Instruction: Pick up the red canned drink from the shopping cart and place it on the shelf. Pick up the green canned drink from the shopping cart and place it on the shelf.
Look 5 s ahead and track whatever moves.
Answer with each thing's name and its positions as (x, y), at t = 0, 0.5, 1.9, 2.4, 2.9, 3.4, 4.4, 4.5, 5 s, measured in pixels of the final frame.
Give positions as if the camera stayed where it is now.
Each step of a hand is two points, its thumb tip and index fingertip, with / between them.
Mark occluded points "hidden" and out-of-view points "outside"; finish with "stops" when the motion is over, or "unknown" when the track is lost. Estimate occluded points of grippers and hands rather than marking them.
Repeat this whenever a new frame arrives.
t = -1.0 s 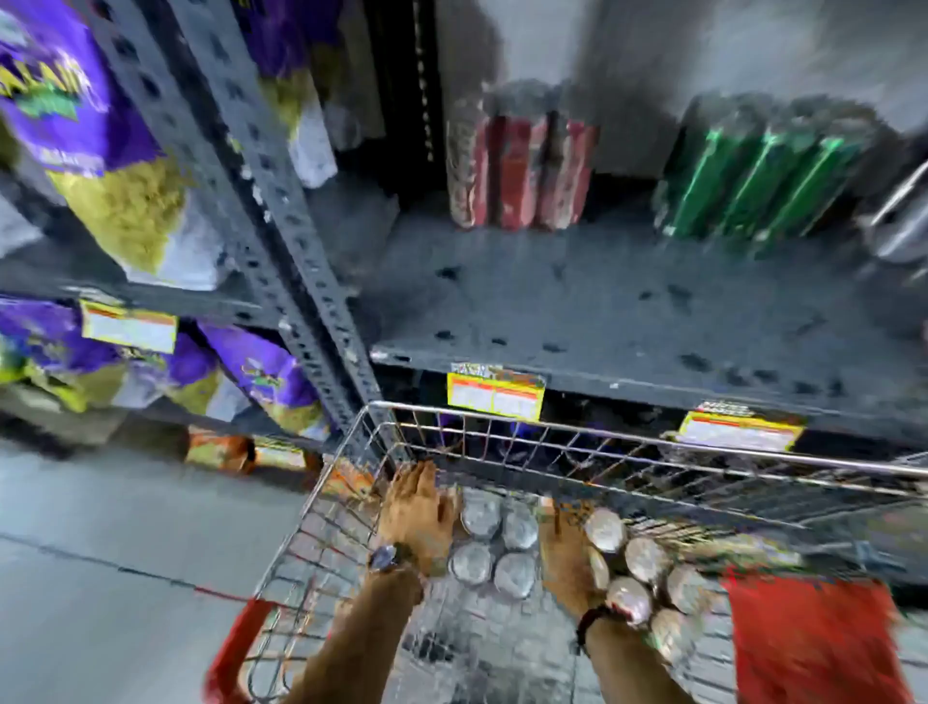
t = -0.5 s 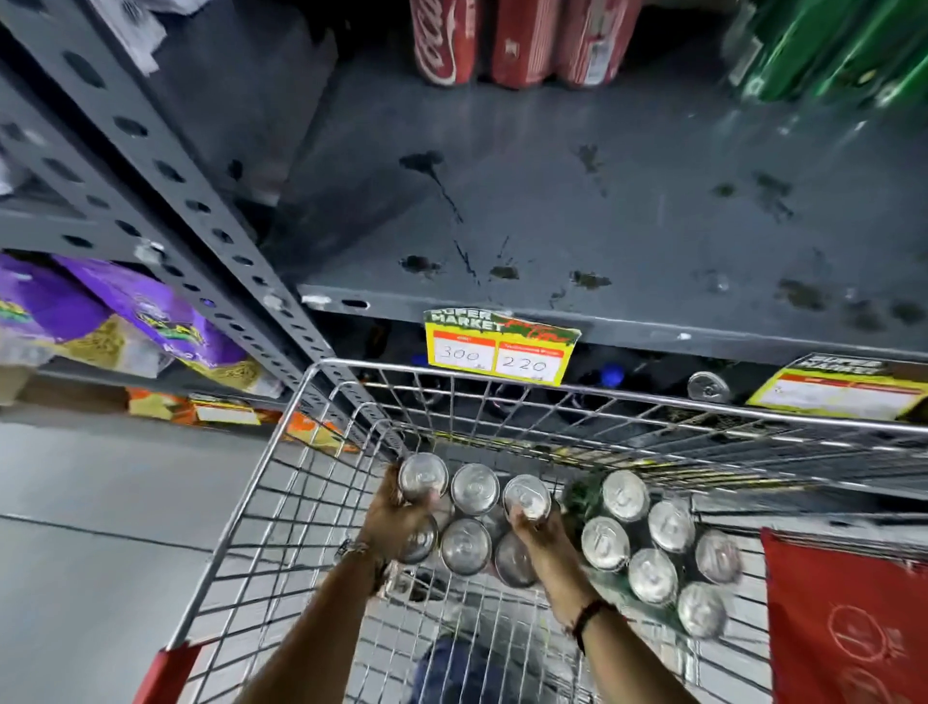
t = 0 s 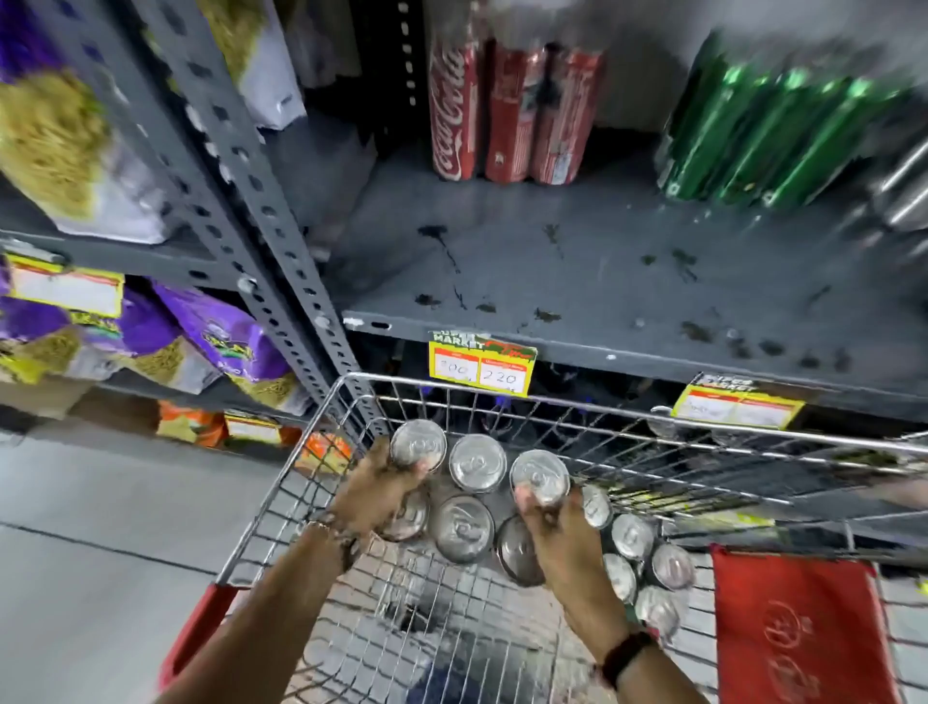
red cola can six-pack: (470, 501) (508, 287) (450, 207) stops
green soda can six-pack: (638, 565) (638, 565) (624, 550) (635, 555) (838, 517) (887, 239) (807, 244) (812, 250) (806, 253)
left hand: (429, 465)/(426, 455) (439, 200)/(451, 214) (573, 538)/(568, 508) (609, 532)/(585, 488) (749, 446)/(726, 414) (853, 138)/(786, 158) (705, 321)/(664, 283) (713, 335)/(676, 293) (712, 342)/(668, 296)
right hand: (520, 489)/(535, 497) (600, 192)/(639, 229) (657, 559)/(697, 547) (663, 561)/(677, 558) outside/(901, 521) outside (803, 341)/(859, 313) (812, 349)/(866, 313) (811, 352)/(854, 320)

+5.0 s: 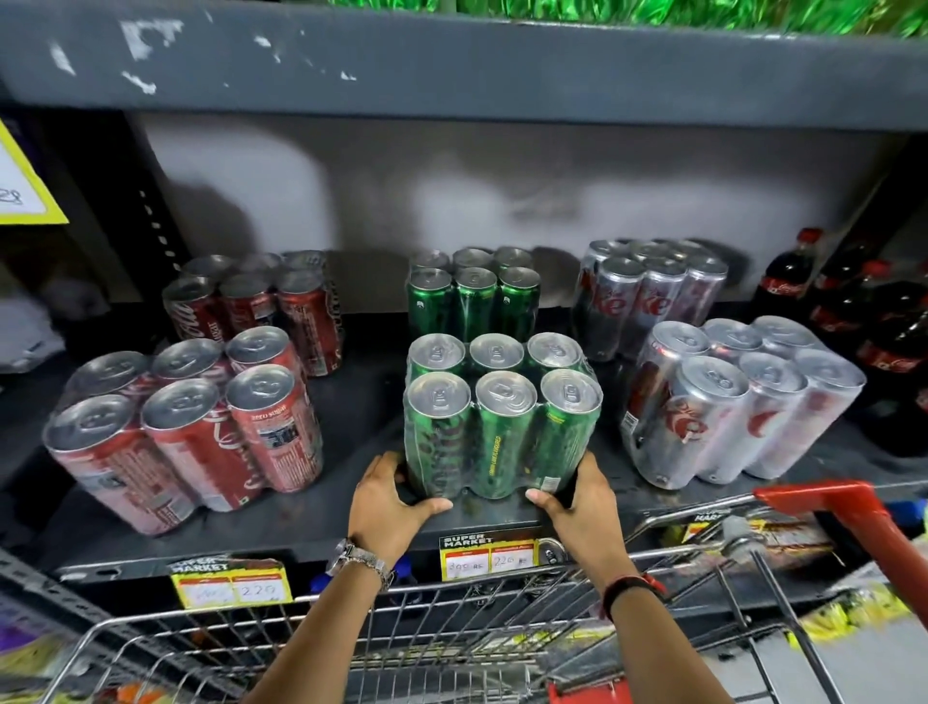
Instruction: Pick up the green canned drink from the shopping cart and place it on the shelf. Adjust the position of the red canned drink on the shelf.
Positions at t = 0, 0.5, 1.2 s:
red cola can six-pack: (190, 427) (190, 427) (239, 429)
left hand: (451, 503)/(412, 467) (397, 506)/(354, 459) (177, 523)/(137, 484)
right hand: (529, 493)/(553, 457) (535, 479)/(580, 449) (266, 506)/(295, 470)

